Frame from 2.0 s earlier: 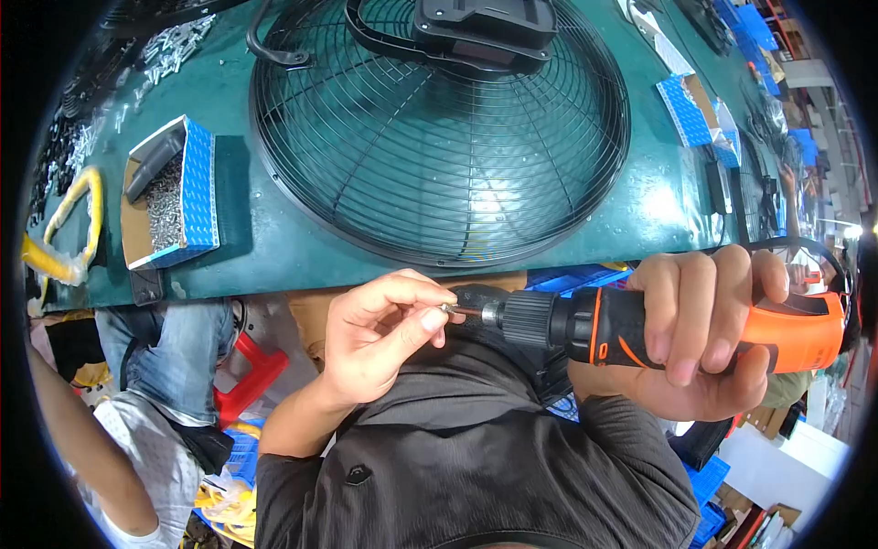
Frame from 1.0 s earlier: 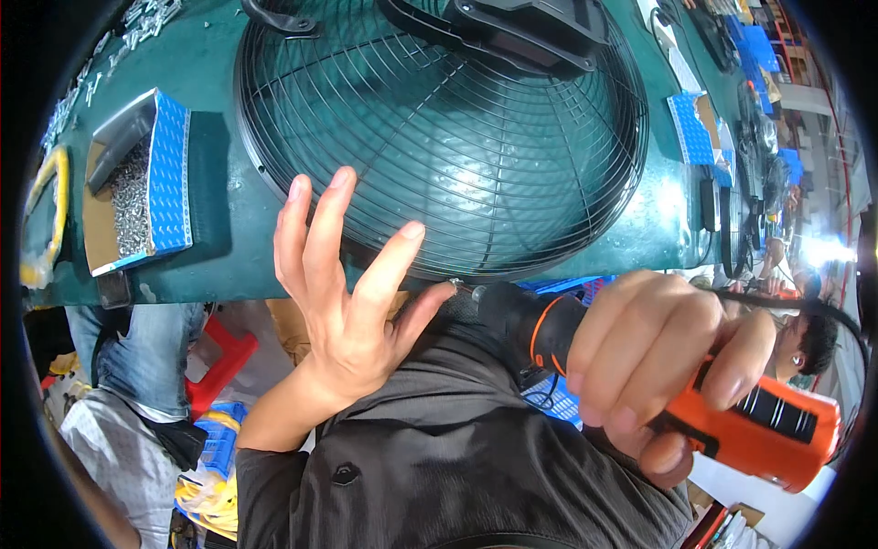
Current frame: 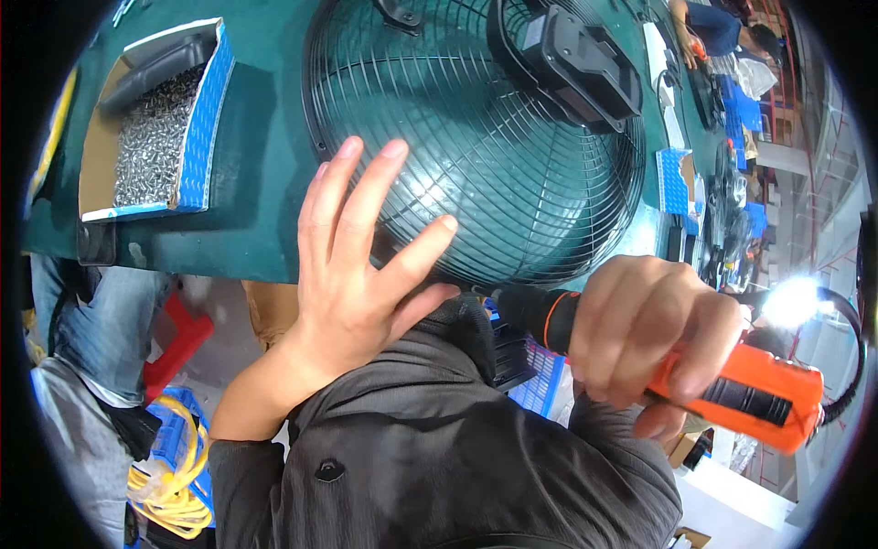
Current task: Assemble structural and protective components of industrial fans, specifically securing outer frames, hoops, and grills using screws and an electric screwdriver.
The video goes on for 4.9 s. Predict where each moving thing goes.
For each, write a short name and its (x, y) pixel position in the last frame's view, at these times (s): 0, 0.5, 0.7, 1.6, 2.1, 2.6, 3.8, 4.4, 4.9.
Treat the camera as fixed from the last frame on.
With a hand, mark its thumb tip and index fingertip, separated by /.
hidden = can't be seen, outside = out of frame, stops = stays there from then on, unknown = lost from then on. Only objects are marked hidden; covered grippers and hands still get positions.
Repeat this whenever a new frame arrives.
orange and black electric screwdriver: (658, 360) (671, 293) (628, 294) (668, 289) (650, 290) (663, 245) (684, 296) (689, 385) (680, 384)
black round fan grill with mount: (473, 130) (483, 137) (497, 136) (533, 142) (516, 122) (506, 119) stops
left hand: (425, 286)/(450, 216) (372, 103)/(316, 35) (389, 83)/(327, 21) (379, 154)/(322, 66) (337, 72)/(313, 30) (351, 256)/(312, 155) (158, 130)/(165, 114) (477, 402)/(483, 389) (478, 389)/(483, 370)
right hand: (630, 436)/(691, 390) (676, 281)/(671, 245) (614, 285)/(614, 264) (655, 285)/(648, 270) (642, 286)/(634, 268) (679, 224)/(667, 211) (687, 280)/(698, 259) (743, 403)/(765, 359) (732, 405)/(746, 347)

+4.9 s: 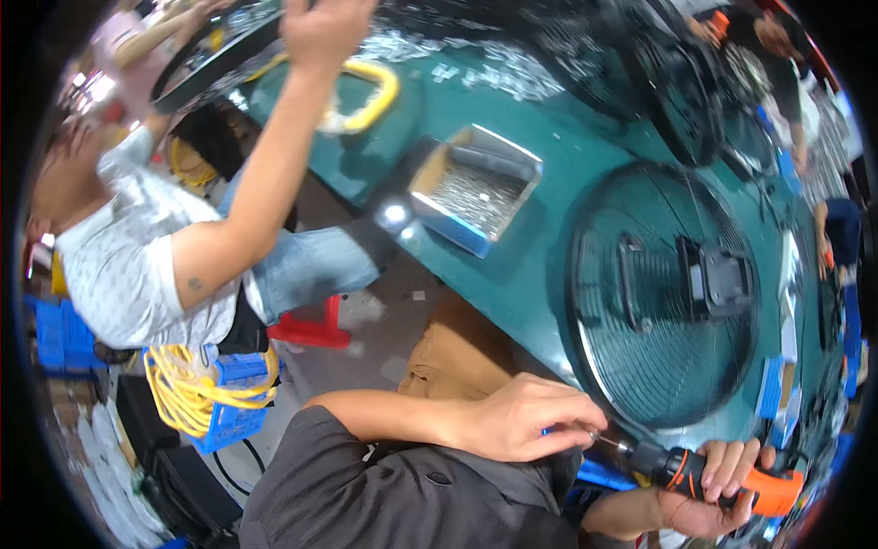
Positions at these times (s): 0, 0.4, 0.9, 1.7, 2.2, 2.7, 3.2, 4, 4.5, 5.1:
orange and black electric screwdriver: (713, 478) (708, 475) (699, 474) (691, 427) (694, 433) (737, 500) (731, 482) (740, 494) (720, 494) (723, 497)
black round fan grill with mount: (664, 295) (664, 295) (648, 314) (637, 317) (645, 309) (650, 304) stops
small silver screw: (595, 434) (587, 441) (649, 390) (633, 367) (628, 369) hidden hidden hidden hidden hidden
left hand: (583, 439)/(594, 425) (571, 441)/(588, 431) (609, 401)/(639, 363) (595, 385)/(632, 340) (594, 372)/(648, 323) (595, 385)/(640, 340) (493, 186)/(494, 170) (499, 218)/(502, 217) (578, 441)/(587, 432) (585, 426)/(591, 426)
right hand: (749, 498)/(768, 455) (733, 502)/(752, 462) (675, 516)/(723, 486) (658, 466)/(714, 420) (655, 472)/(692, 434) (750, 502)/(775, 476) (739, 469)/(759, 455) (739, 472)/(757, 466) (743, 515)/(764, 477) (732, 519)/(757, 481)

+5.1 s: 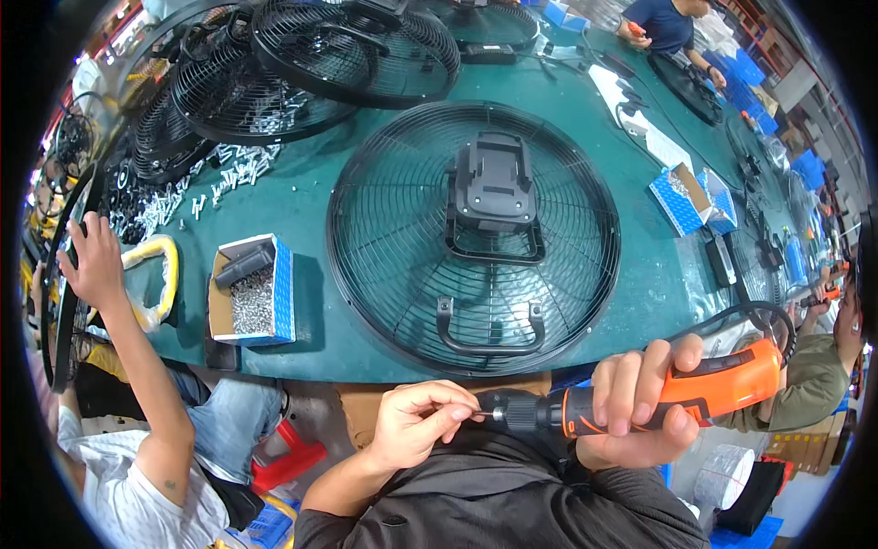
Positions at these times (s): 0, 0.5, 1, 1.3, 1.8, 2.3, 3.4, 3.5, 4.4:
orange and black electric screwdriver: (652, 401) (642, 397) (573, 418) (539, 400) (484, 388) (548, 369) (704, 310) (702, 314) (702, 306)
black round fan grill with mount: (473, 236) (473, 236) (473, 236) (467, 266) (470, 271) (472, 237) stops
small silver screw: (477, 413) (489, 413) (469, 368) (457, 362) (437, 358) (440, 365) hidden hidden hidden
left hand: (466, 412)/(473, 408) (480, 419)/(490, 405) (459, 381)/(429, 340) (461, 375)/(422, 325) (447, 380)/(413, 322) (419, 365)/(359, 298) (244, 307)/(242, 292) (251, 312)/(246, 301) (243, 309)/(244, 302)
right hand: (687, 416)/(694, 350) (699, 407)/(706, 342) (562, 476)/(608, 426) (523, 460)/(552, 404) (475, 438)/(469, 384) (566, 420)/(576, 339) (695, 287)/(710, 264) (692, 291)/(709, 269) (669, 297)/(691, 274)

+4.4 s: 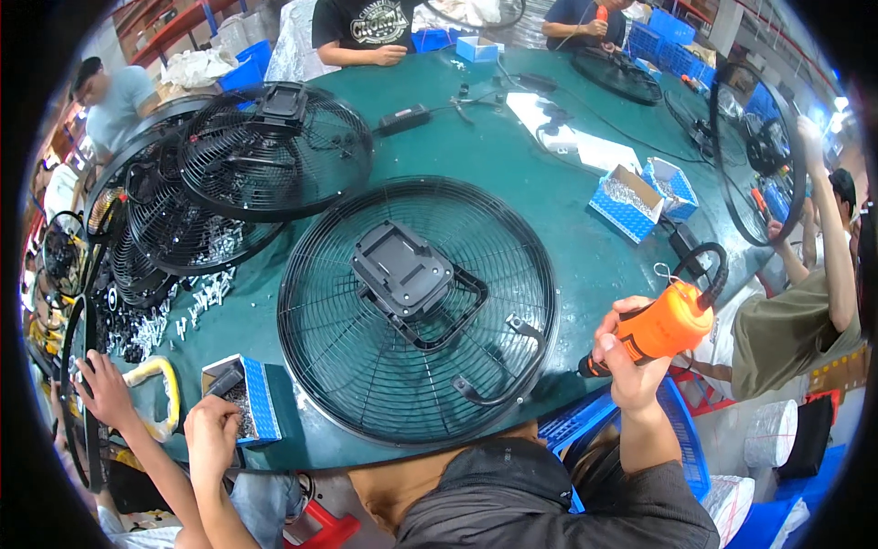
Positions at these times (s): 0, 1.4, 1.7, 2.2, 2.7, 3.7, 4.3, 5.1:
orange and black electric screwdriver: (648, 334) (565, 458) (539, 463) (457, 500) (406, 495) (390, 466) (635, 263) (620, 273)
black round fan grill with mount: (418, 309) (418, 309) (418, 309) (418, 309) (418, 349) (399, 330) (406, 314) (413, 313)
small silver screw: hidden (454, 473) (468, 483) (415, 449) (410, 444) (395, 443) hidden hidden
left hand: (232, 418)/(232, 412) (426, 481)/(431, 473) (435, 489)/(433, 478) (399, 452)/(329, 422) (397, 447)/(329, 412) (408, 459)/(365, 427) (414, 466)/(400, 444) (329, 436)/(300, 405)
right hand: (606, 335)/(627, 303) (579, 483)/(576, 425) (575, 487)/(574, 421) outside/(455, 518) (393, 544)/(365, 514) (387, 516)/(362, 464) (622, 285)/(646, 266) (442, 381)/(451, 328)

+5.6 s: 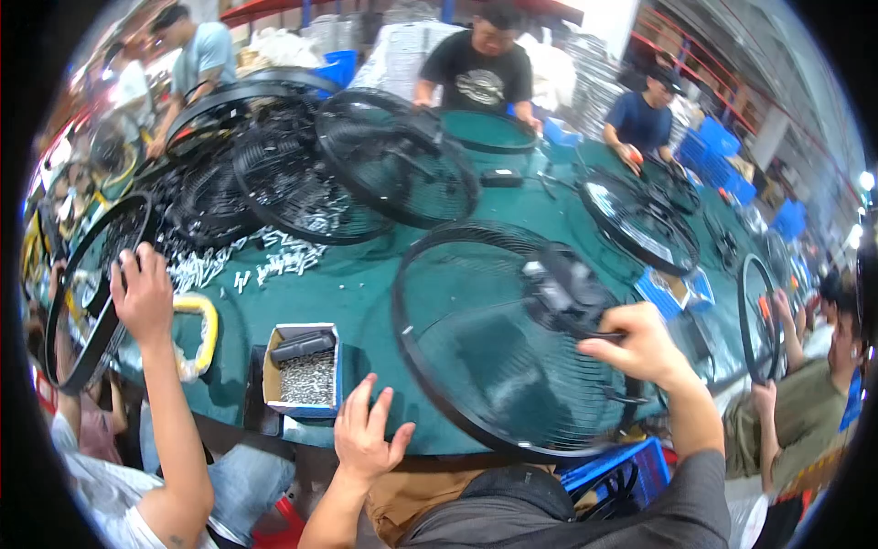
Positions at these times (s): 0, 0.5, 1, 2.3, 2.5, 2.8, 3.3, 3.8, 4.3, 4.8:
black round fan grill with mount: (519, 336) (544, 132) (452, 149) (448, 196) stops
black round fan grill with mount: (639, 222) hidden hidden (637, 220) (644, 209) (635, 168) (488, 157) (513, 171) (504, 169) (504, 169)
left hand: (412, 422)/(387, 391) (417, 422)/(390, 394) (419, 420)/(394, 395) (398, 419)/(382, 397) (401, 419)/(385, 399) (402, 420)/(386, 400) (402, 418)/(387, 401) (400, 416)/(388, 397) (401, 408)/(394, 407) (442, 396)/(431, 372)
right hand: (585, 351)/(613, 343) (576, 128)/(578, 130) (471, 118)/(484, 120) (635, 205)/(656, 216) (653, 188)/(672, 204) (655, 157)/(680, 180) (529, 145)/(555, 167) (567, 221)/(592, 200) (631, 441)/(659, 423) (588, 425)/(620, 395)

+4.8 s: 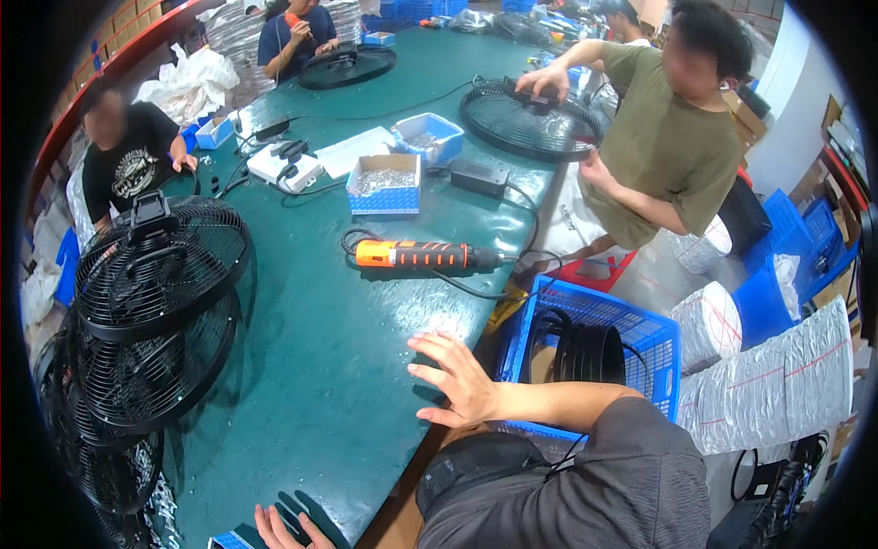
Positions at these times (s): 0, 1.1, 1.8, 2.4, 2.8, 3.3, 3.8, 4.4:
black plastic hoop: hidden (603, 372) (718, 377) (370, 403) (342, 442) (339, 450) (338, 451) (345, 449)
left hand: (296, 516)/(269, 511) (309, 500)/(276, 494) (368, 483)/(345, 464) outside outside (363, 542)/(368, 532) (370, 537)/(377, 522) outside/(373, 533)
right hand: (423, 413)/(416, 366) (596, 385)/(619, 382) (767, 397)/(778, 371) (465, 288)/(450, 308) (448, 351)/(467, 345) (232, 382)/(170, 319) (185, 381)/(130, 321) (213, 360)/(162, 296)

